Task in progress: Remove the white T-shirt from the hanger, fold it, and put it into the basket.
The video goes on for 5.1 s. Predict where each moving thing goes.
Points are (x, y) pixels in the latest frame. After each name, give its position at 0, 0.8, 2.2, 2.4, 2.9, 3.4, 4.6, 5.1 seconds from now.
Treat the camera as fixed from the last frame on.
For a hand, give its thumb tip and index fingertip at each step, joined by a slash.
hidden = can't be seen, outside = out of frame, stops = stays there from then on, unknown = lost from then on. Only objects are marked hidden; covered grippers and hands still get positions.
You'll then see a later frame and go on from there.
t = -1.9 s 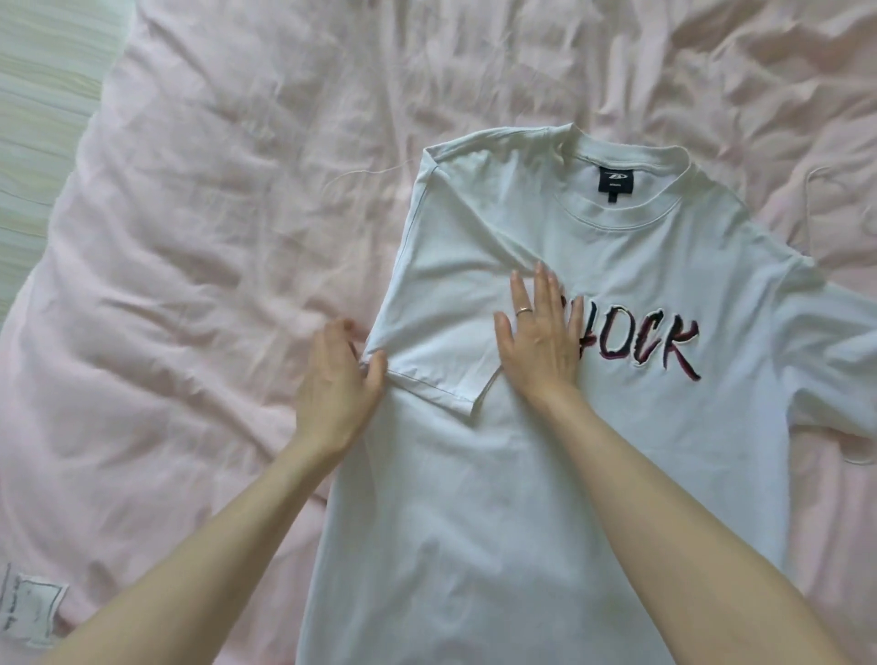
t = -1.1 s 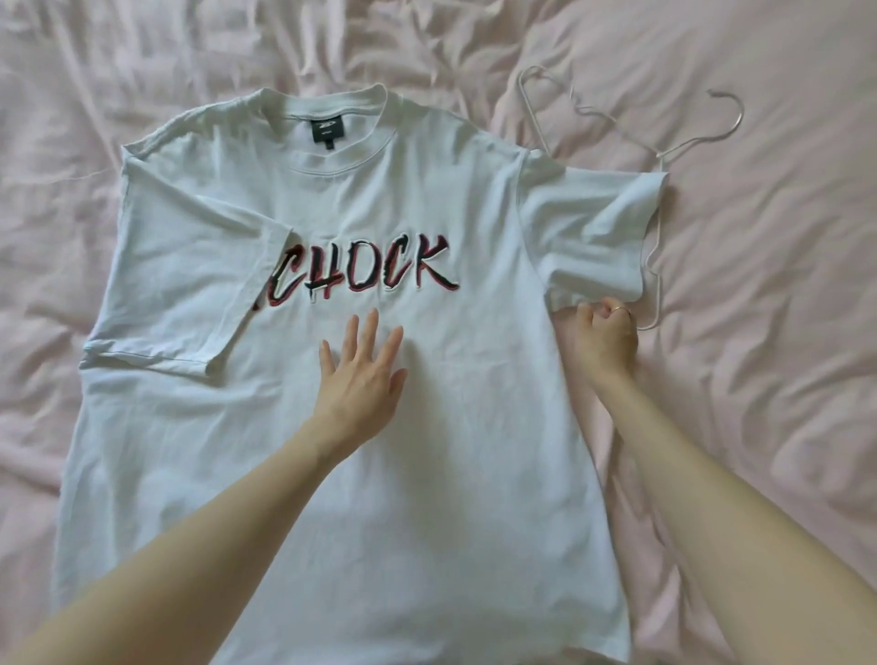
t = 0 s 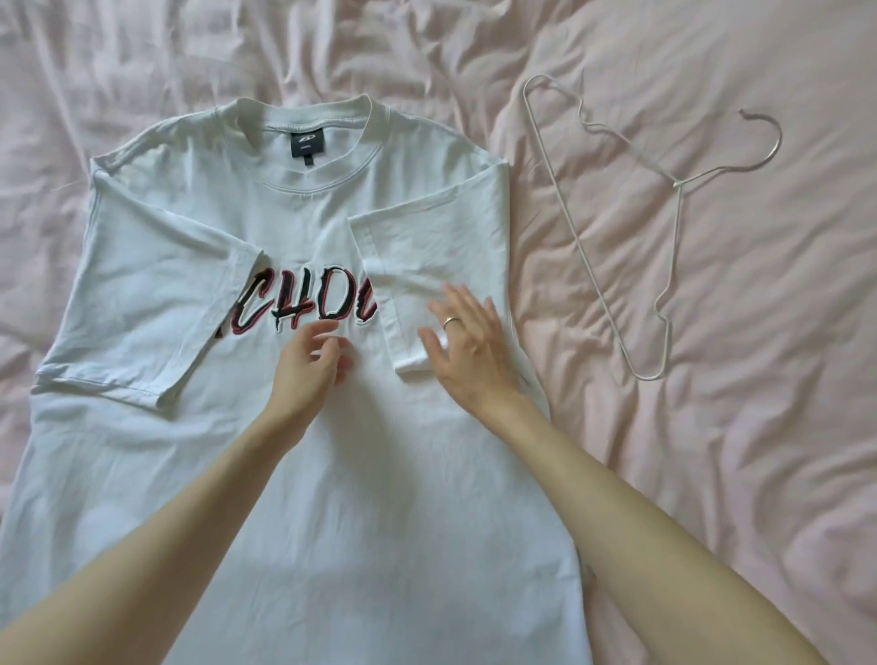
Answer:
white T-shirt with CHOCK lettering: (302, 418) (306, 419) (275, 483) (276, 491) (249, 589) (142, 550) (275, 256) (286, 261)
left hand: (330, 340)/(337, 323) (319, 427)/(324, 386) outside outside outside outside (30, 129)/(45, 125) (240, 168)/(257, 157)
right hand: (423, 328)/(433, 309) (390, 385)/(400, 348) (510, 660)/(573, 624) outside outside (683, 525)/(686, 520) (514, 87)/(498, 85) (327, 151)/(333, 149)

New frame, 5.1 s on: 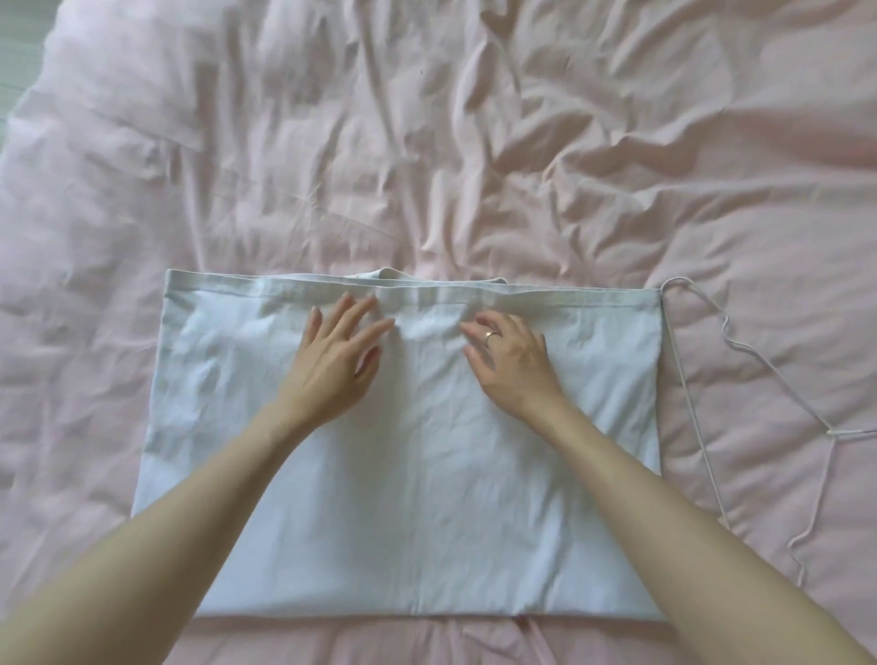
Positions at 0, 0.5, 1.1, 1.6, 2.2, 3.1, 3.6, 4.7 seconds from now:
white T-shirt with CHOCK lettering: (407, 446) (398, 437) (404, 445) (415, 455) (412, 454) (568, 466) (562, 460) (547, 527)
left hand: (374, 343)/(385, 321) (384, 497)/(388, 454) (386, 567)/(384, 509) (225, 584)/(212, 533) (162, 558)/(173, 555) (610, 595)/(613, 565) (442, 608)/(448, 593) outside
right hand: (467, 340)/(462, 322) (556, 500)/(554, 461) (654, 580)/(669, 591) (477, 604)/(481, 548) (379, 582)/(390, 538) (682, 544)/(666, 555) (667, 570)/(677, 581) (632, 655)/(629, 638)

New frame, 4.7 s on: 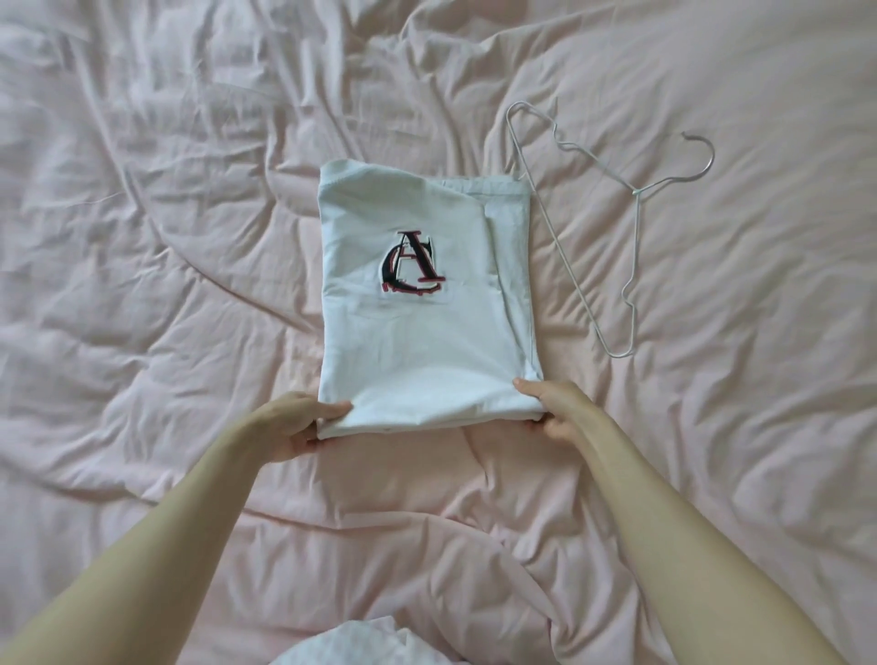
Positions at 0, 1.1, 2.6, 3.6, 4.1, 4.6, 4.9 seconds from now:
white T-shirt with CHOCK lettering: (426, 302) (427, 260) hidden outside outside outside outside
left hand: (353, 414)/(350, 417) (321, 208)/(322, 232) outside outside outside outside outside
right hand: (506, 388)/(509, 385) (523, 208)/(527, 238) outside outside outside outside outside

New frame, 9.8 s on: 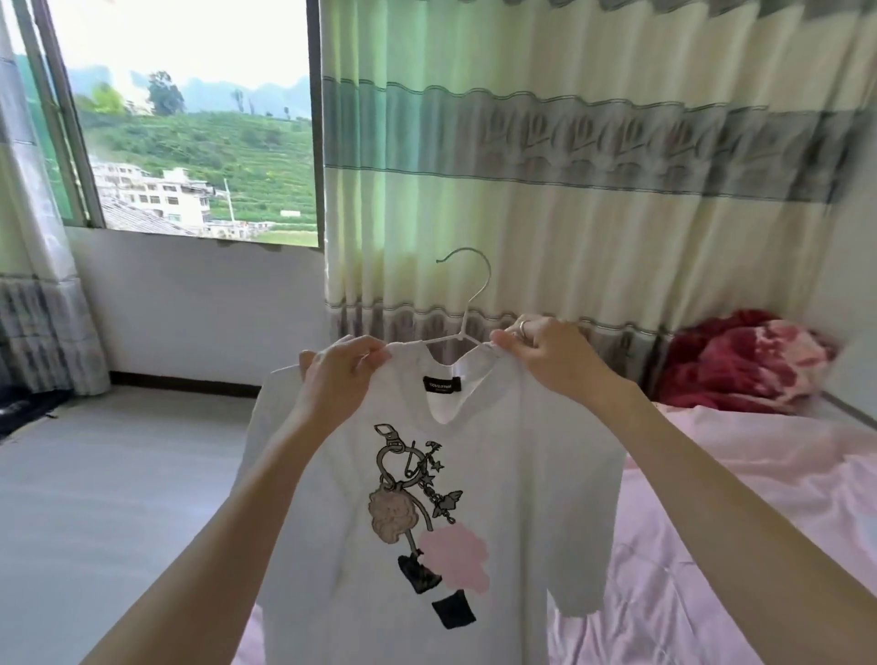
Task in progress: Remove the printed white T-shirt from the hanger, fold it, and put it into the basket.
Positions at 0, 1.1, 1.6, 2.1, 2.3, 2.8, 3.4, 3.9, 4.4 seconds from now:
white T-shirt with keychain print: (438, 542) (500, 583) (492, 584) (477, 570) (477, 572) (484, 569) (488, 622) (547, 620) (535, 614)
white wire hanger: (460, 341) (546, 430) (532, 430) (541, 442) (552, 447) (569, 455) (583, 424) (649, 533) (656, 569)
left hand: (384, 342)/(388, 346) (440, 433)/(422, 419) (430, 433)/(416, 431) (371, 436)/(379, 427) (387, 439)/(402, 437) (381, 441)/(395, 434) (470, 502)/(469, 507) (553, 519)/(543, 527) (552, 537)/(541, 550)
right hand: (491, 331)/(519, 365) (503, 417)/(514, 447) (491, 417)/(493, 443) (510, 439)/(520, 459) (524, 442)/(533, 462) (538, 454)/(544, 473) (599, 416)/(587, 427) (640, 524)/(631, 534) (659, 565)/(661, 580)

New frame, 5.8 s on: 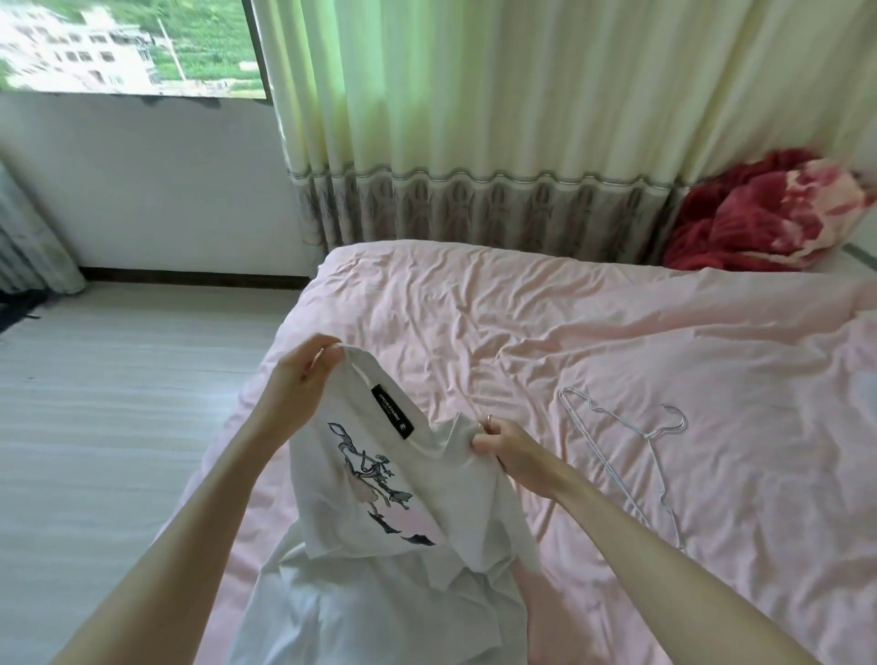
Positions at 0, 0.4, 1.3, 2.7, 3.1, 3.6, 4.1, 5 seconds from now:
white T-shirt with keychain print: (397, 535) (406, 521) (423, 476) outside outside outside (434, 496) (425, 491)
left hand: (337, 348)/(346, 353) (321, 319)/(331, 327) (323, 283)/(334, 287) (188, 508)/(217, 470) unknown
right hand: (473, 451)/(479, 445) (497, 400)/(491, 413) (505, 373)/(498, 370) (658, 476)/(667, 507) outside (746, 345)/(737, 367) (533, 333)/(532, 345) (484, 396)/(487, 402)

